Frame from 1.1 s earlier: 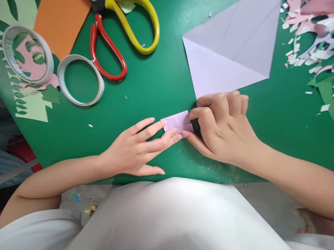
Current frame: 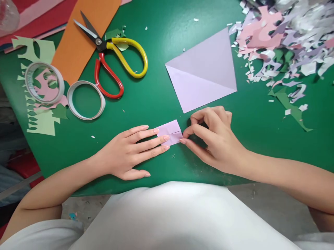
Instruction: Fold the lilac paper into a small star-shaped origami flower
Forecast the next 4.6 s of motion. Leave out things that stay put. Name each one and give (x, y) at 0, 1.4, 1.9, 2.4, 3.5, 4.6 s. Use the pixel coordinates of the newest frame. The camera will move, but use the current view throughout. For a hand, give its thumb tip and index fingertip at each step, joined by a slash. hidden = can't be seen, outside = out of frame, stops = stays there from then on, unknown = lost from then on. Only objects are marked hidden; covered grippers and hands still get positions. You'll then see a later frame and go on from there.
small folded lilac paper: (170, 133) (168, 133) (167, 133) (168, 134) (167, 145) (167, 150)
left hand: (152, 171)/(168, 146) (155, 170)/(166, 147) (156, 170)/(166, 148) (155, 170)/(167, 148) (162, 139)/(163, 127) (166, 150)/(161, 151)
right hand: (183, 135)/(185, 136) (182, 135)/(181, 136) (181, 133)/(184, 134) (183, 133)/(188, 130) (177, 141)/(178, 142) (170, 151)/(183, 149)

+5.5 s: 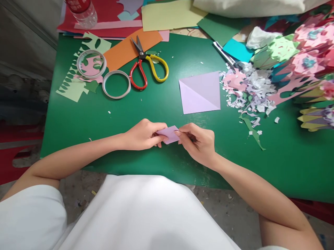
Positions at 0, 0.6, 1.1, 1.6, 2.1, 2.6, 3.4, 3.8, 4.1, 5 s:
small folded lilac paper: (169, 135) (167, 137) (174, 132) (172, 130) (174, 128) (167, 130) (167, 135) (171, 129) (176, 129) (175, 131)
left hand: (164, 138)/(165, 141) (168, 141)/(167, 147) (168, 136)/(172, 136) (167, 137)/(171, 125) (166, 123)/(168, 129) (168, 119)/(162, 128) (169, 125)/(164, 129) (174, 127)/(168, 130) (175, 133)/(172, 132) (171, 139)/(173, 133)
right hand: (177, 131)/(180, 138) (170, 138)/(173, 140) (174, 135)/(178, 143) (170, 137)/(178, 144) (171, 136)/(179, 125) (172, 139)/(179, 141) (170, 152)/(168, 156) (179, 131)/(182, 135) (182, 127)/(191, 133) (180, 128)/(192, 134)

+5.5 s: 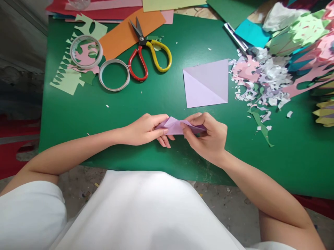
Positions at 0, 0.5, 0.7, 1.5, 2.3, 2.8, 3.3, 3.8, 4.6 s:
small folded lilac paper: (178, 126) (177, 127) (178, 127) (181, 122) (178, 115) (179, 130) (181, 111) (186, 116) (184, 117)
left hand: (172, 132)/(167, 132) (171, 134)/(167, 135) (170, 134)/(169, 134) (180, 128)/(169, 129) (174, 126)/(165, 124) (168, 131)/(168, 135) (176, 114)/(171, 114) (172, 117)/(173, 115) (175, 118)/(172, 119)
right hand: (183, 123)/(194, 131) (183, 124)/(193, 131) (183, 125)/(193, 132) (170, 128)/(174, 129) (191, 114)/(189, 125) (179, 125)/(182, 129) (189, 121)/(189, 118) (174, 125)/(174, 133) (183, 121)/(184, 129)

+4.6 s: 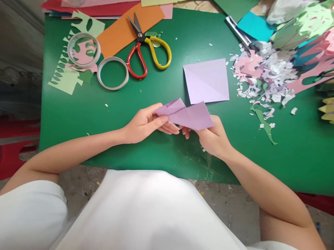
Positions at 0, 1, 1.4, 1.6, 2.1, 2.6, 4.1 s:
small folded lilac paper: (184, 115) (177, 126) stops
left hand: (175, 116)/(172, 118) (175, 127)/(173, 126) (179, 125)/(174, 126) (177, 125)/(169, 127) (176, 122)/(162, 128) (175, 137)/(166, 140) (168, 132)/(162, 135)
right hand: (183, 120)/(184, 128) (178, 122)/(183, 135) (178, 122)/(182, 133) (180, 120)/(185, 133) (181, 122)/(187, 134) (179, 124)/(185, 133) (181, 115)/(183, 123)

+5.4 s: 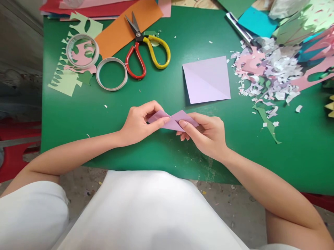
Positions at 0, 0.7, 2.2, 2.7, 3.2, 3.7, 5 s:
small folded lilac paper: (173, 122) (173, 124) (174, 121) (177, 124) (176, 128) (170, 118) (179, 118)
left hand: (168, 119)/(162, 120) (168, 123)/(168, 123) (172, 125)/(163, 128) (172, 127)/(163, 131) (172, 128)/(175, 126) (171, 122)/(168, 123) (170, 122)/(174, 119)
right hand: (179, 121)/(176, 126) (176, 125)/(178, 129) (181, 116)/(181, 124) (185, 117)/(183, 126) (184, 120)/(175, 123) (178, 130)/(180, 106) (198, 108)/(186, 120)

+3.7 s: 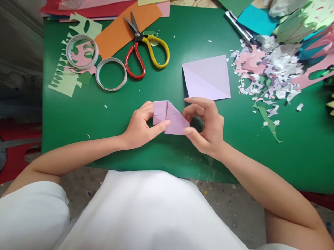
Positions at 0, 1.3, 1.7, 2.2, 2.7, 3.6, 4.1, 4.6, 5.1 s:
small folded lilac paper: (170, 118) (179, 117) (177, 117) (174, 115) (169, 116) (161, 109) (158, 112) (159, 119) (165, 117)
left hand: (170, 121)/(168, 122) (170, 122)/(173, 118) (165, 117)/(175, 114) (162, 116)/(173, 111) (163, 113)/(171, 110) (154, 109)/(162, 97) (159, 110)/(151, 101) (161, 107)/(159, 106) (161, 106)/(160, 102)
right hand: (178, 129)/(179, 106) (198, 107)/(186, 119) (199, 105)/(189, 117) (193, 113)/(198, 112) (184, 117)/(183, 106) (176, 114)/(174, 92) (171, 115)/(163, 111) (171, 113)/(167, 106) (175, 105)/(171, 103)

